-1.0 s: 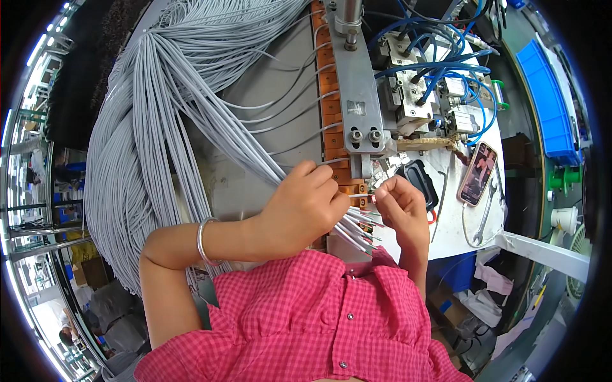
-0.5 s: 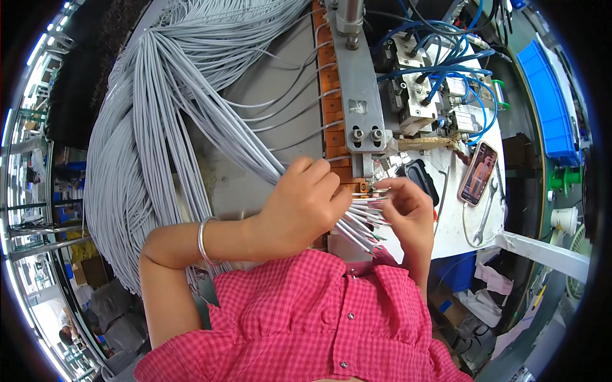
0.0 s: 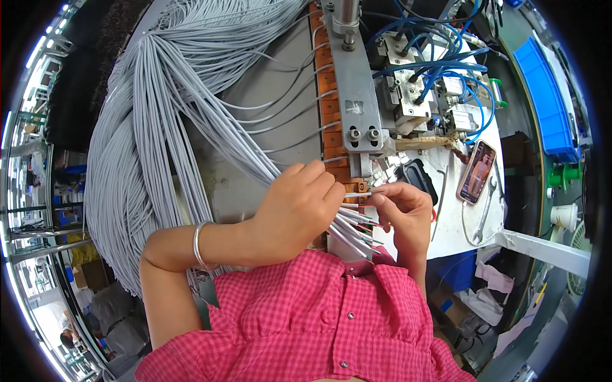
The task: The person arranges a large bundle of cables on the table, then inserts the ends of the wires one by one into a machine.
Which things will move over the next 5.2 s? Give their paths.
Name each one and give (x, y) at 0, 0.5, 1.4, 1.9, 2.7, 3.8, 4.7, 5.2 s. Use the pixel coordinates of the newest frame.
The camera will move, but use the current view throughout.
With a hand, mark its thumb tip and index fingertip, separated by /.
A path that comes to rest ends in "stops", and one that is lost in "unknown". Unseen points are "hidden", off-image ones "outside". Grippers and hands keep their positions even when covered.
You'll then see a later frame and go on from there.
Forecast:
single grey cable: (357, 195) (356, 193) (360, 198) (356, 194) (336, 161) (336, 161) hidden hidden
left hand: (314, 215)/(329, 200) (318, 215)/(328, 202) (324, 210)/(337, 203) stops
right hand: (376, 197)/(374, 191) (376, 195)/(375, 188) (377, 190)/(378, 195) (375, 192)/(376, 192) (366, 210)/(365, 204) (370, 195)/(370, 189) (377, 190)/(379, 193) (380, 187)/(380, 195)

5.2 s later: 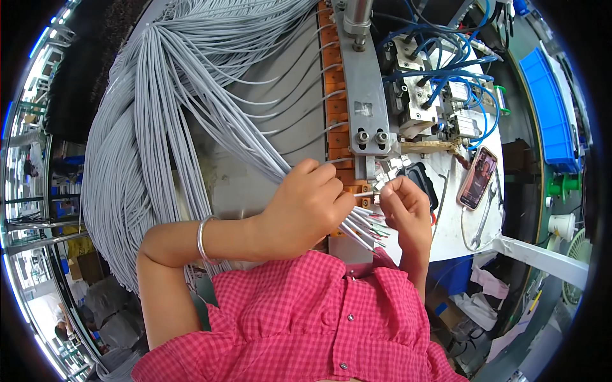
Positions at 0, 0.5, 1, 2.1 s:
single grey cable: (363, 194) (364, 199) (362, 195) (339, 159)
right hand: (383, 189)/(383, 197) (371, 205)/(372, 197) (375, 210)/(374, 206) (371, 206)/(374, 200)

